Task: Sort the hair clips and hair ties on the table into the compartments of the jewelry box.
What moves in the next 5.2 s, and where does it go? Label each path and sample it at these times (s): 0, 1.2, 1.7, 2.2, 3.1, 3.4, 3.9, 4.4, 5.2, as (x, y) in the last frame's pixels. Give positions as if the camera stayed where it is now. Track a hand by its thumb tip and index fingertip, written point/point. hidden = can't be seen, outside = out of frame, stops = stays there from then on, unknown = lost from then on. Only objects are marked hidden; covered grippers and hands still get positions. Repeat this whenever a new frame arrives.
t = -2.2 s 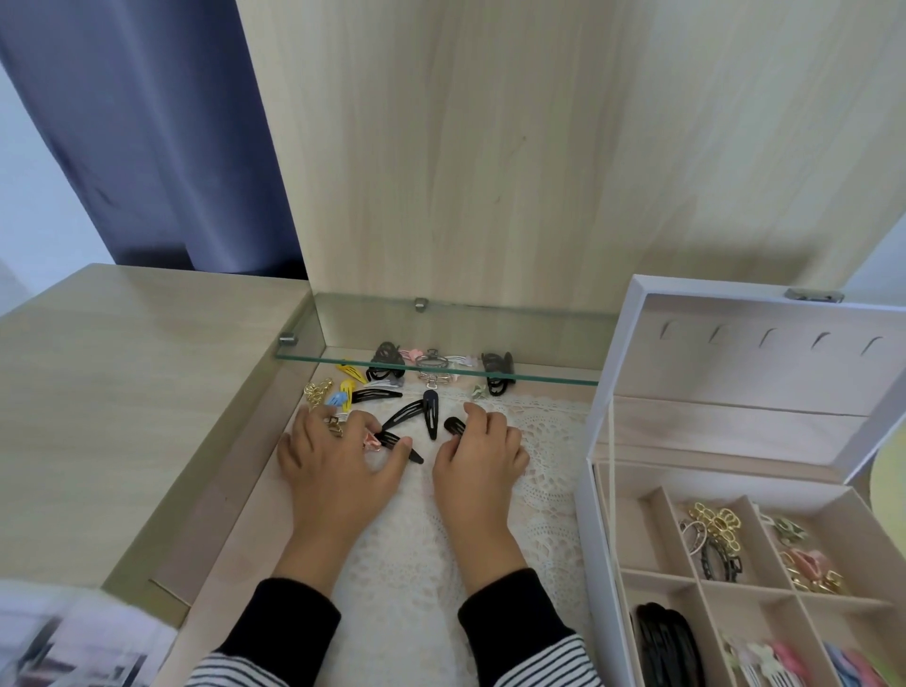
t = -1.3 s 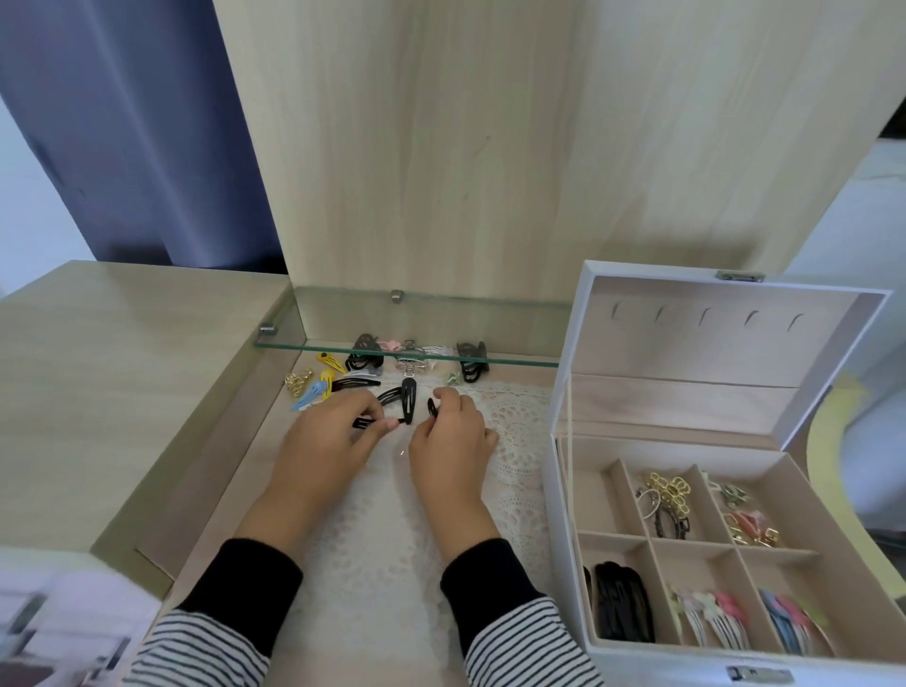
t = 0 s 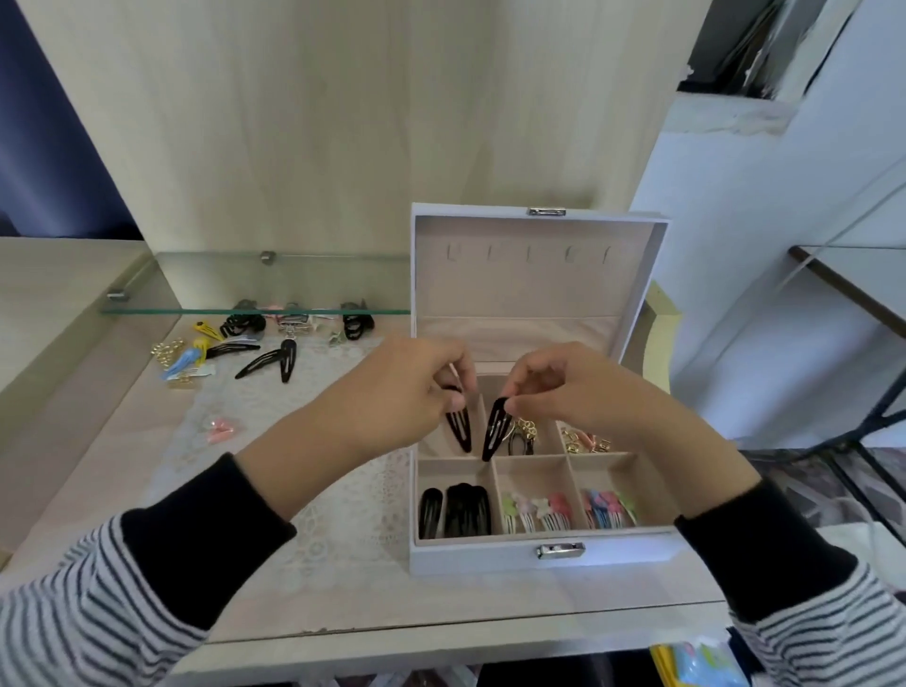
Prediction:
black snap hair clip: (497, 428) (481, 505) (480, 510) (477, 513) hidden hidden hidden hidden hidden
small pink claw clip: (221, 429) (221, 429) (221, 429) (221, 429) (221, 429) (221, 429) (221, 429) (221, 429) (243, 427)
left hand: (461, 398)/(477, 397) (458, 459)/(450, 447) (429, 466)/(411, 487) (434, 483)/(394, 495) (361, 420)/(393, 405) (249, 388)/(261, 358) (182, 409)/(170, 374) (178, 395)/(183, 373) (182, 395)/(183, 384)
right hand: (506, 404)/(505, 402) (468, 470)/(471, 456) (465, 478)/(472, 460) (457, 480)/(465, 463) (424, 395)/(431, 398) (323, 361)/(326, 334) (234, 412)/(251, 385) (219, 424)/(215, 405) (237, 429)/(231, 412)

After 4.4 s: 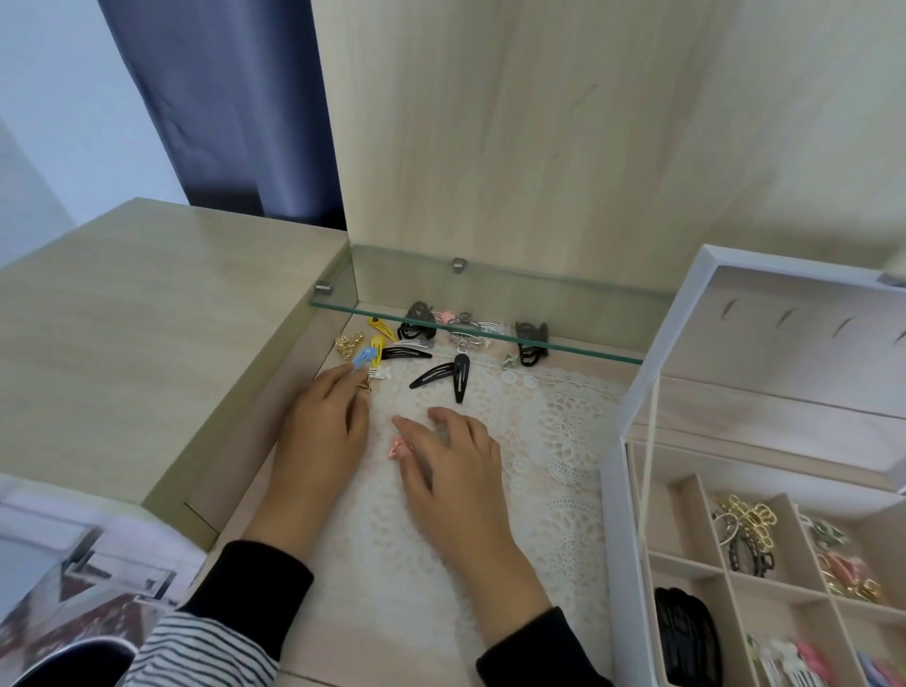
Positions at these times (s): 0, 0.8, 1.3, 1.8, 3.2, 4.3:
small pink claw clip: (396, 449) (416, 445) (409, 444) (507, 409) (879, 544) hidden
small gold claw clip: (364, 385) (354, 396) (358, 397) (462, 376) hidden hidden
left hand: (357, 396)/(362, 373) (363, 398)/(364, 386) (361, 403)/(367, 402) (447, 377)/(451, 365) (847, 510)/(844, 513) (761, 474)/(768, 459)
right hand: (403, 444)/(397, 418) (416, 450)/(410, 430) (409, 449)/(403, 438) (503, 407)/(493, 385) outside/(856, 493) (838, 489)/(819, 453)

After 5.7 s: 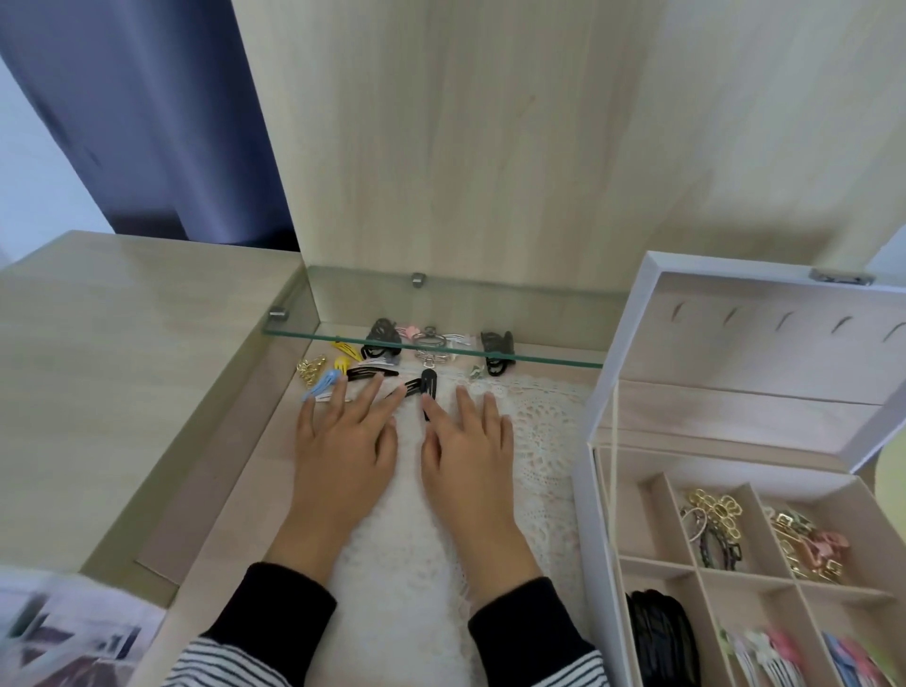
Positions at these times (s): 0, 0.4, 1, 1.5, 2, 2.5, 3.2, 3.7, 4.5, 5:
black snap hair clip: (411, 387) (404, 409) (395, 425) (403, 404) (502, 374) (678, 525) (664, 588) hidden hidden hidden
black snap hair clip: (429, 391) (444, 414) (436, 423) (448, 420) (540, 386) (692, 512) (685, 592) (677, 616) hidden hidden
left hand: (387, 422)/(398, 391) (395, 422)/(391, 418) (396, 423)/(403, 414) (391, 412)/(405, 388) (502, 384)/(520, 345) (698, 508)/(725, 493) (664, 549)/(656, 539) (644, 558)/(638, 552) (643, 580)/(636, 587) (662, 528)/(675, 530)
right hand: (432, 428)/(428, 393) (433, 430)/(446, 424) (432, 433)/(443, 431) (458, 468)/(451, 443) (556, 393)/(557, 338) (706, 480)/(701, 474) (689, 571)/(688, 568) (665, 568)/(668, 561) (665, 597)/(655, 558) (659, 533)/(655, 520)

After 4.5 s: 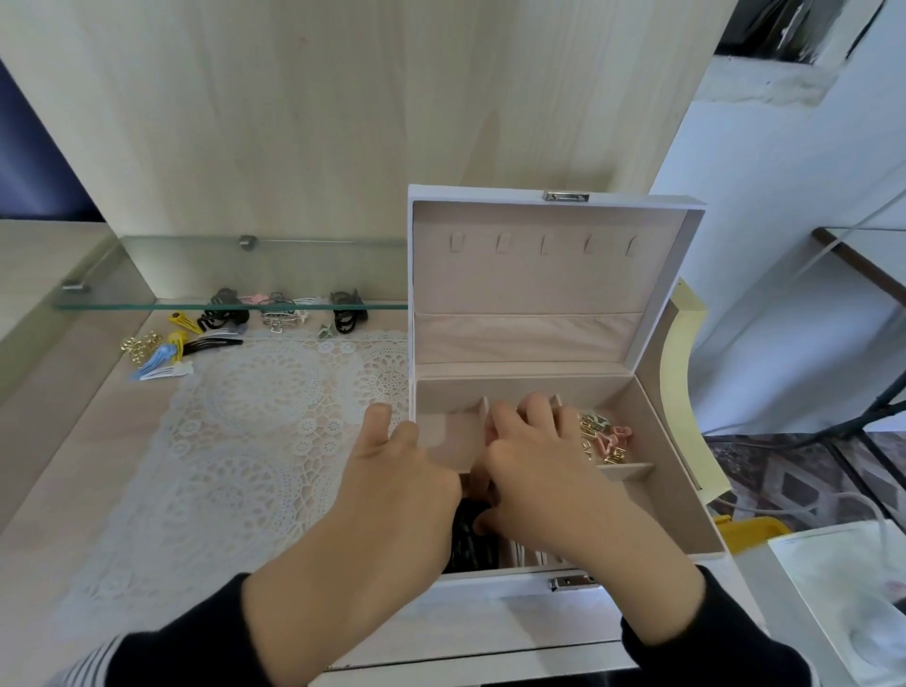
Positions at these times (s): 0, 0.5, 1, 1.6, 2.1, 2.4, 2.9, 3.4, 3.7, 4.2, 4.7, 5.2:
white snap hair clip: (171, 371) (171, 371) (171, 371) (171, 371) (181, 368) (183, 383) (184, 397) (189, 396) (192, 393) (246, 365) (459, 392) (558, 486)
small green claw clip: (326, 331) (326, 331) (326, 331) (326, 331) (322, 337) (320, 340) (309, 359) (303, 363) (287, 387) (286, 349) (558, 364) (595, 384)
left hand: (438, 486)/(444, 496) (421, 431)/(444, 434) (245, 395)/(254, 360) (213, 416)/(189, 371) (189, 395)/(172, 361) (176, 390)/(190, 378) (188, 393)/(196, 386) (208, 394)/(198, 382) (205, 401)/(205, 378) (256, 370)/(255, 349) (475, 405)/(482, 378) (587, 479)/(572, 458)
right hand: (469, 500)/(468, 470) (449, 443)/(451, 433) (303, 369)/(303, 324) (267, 402)/(306, 357) (287, 354)/(322, 316) (300, 354)/(325, 331) (298, 356)/(309, 346) (301, 371)/(301, 359) (289, 390)/(286, 377) (284, 358)/(268, 341) (560, 370)/(546, 363) (602, 392)/(586, 380)

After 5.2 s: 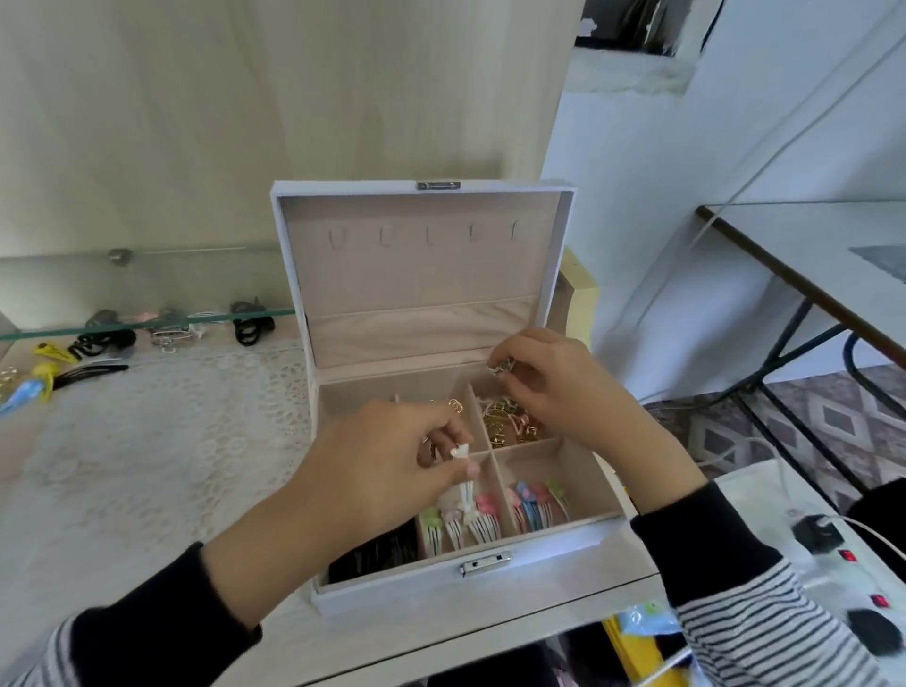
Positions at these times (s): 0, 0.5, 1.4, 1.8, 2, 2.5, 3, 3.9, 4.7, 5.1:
white snap hair clip: (463, 472) (545, 479) (547, 487) (551, 501) stops
small green claw clip: (500, 368) (500, 364) (510, 368) (501, 387) (494, 407) (495, 410) (495, 410) hidden hidden hidden
large black claw clip: (102, 336) (102, 336) (102, 336) (102, 336) (102, 336) (102, 336) (102, 336) (102, 336) (114, 337) (116, 354)
left hand: (488, 461)/(476, 442) (574, 451)/(562, 424) (581, 483)/(560, 457) (534, 474)/(547, 445) (469, 460)/(482, 442) (378, 439)/(382, 400) (190, 429)/(193, 371) (104, 412)/(69, 367) (112, 356)/(102, 335) (128, 363)/(102, 346)
right hand: (508, 375)/(492, 365) (508, 369)/(494, 361) (518, 371)/(504, 360) (508, 378)/(486, 372) (514, 400)/(491, 401) (498, 373)/(471, 374) (237, 382)/(233, 343) (175, 396)/(229, 344) (230, 323)/(257, 322) (222, 331)/(240, 323)

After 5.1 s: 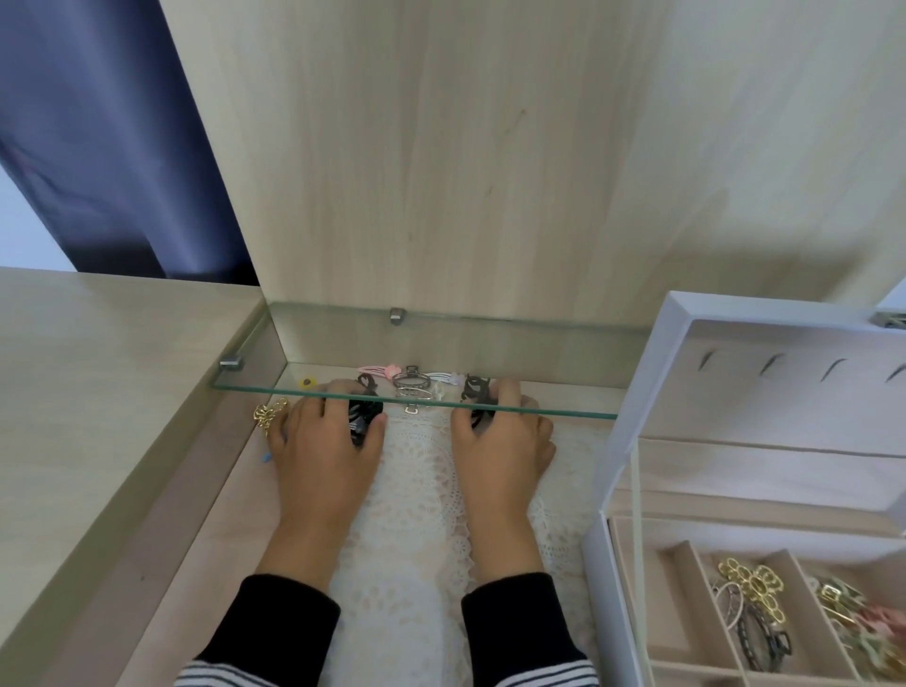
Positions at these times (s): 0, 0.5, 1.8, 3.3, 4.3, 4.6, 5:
large black claw clip: (364, 404) (352, 398) (397, 475) (704, 503) (714, 558) (696, 563) (681, 558)
large black claw clip: (478, 399) (478, 403) (483, 455) (679, 630) (686, 639) stops
left hand: (377, 418)/(358, 396) (363, 398)/(356, 386) (400, 469)/(389, 443) (731, 489)/(733, 459) (725, 533)/(719, 522) (660, 541)/(692, 529) (635, 560)/(670, 545)
right hand: (470, 403)/(486, 397) (472, 401)/(481, 405) (478, 447)/(472, 412) (672, 601)/(656, 581) (797, 566)/(762, 544) (802, 578)/(766, 548) (779, 579)/(748, 542)

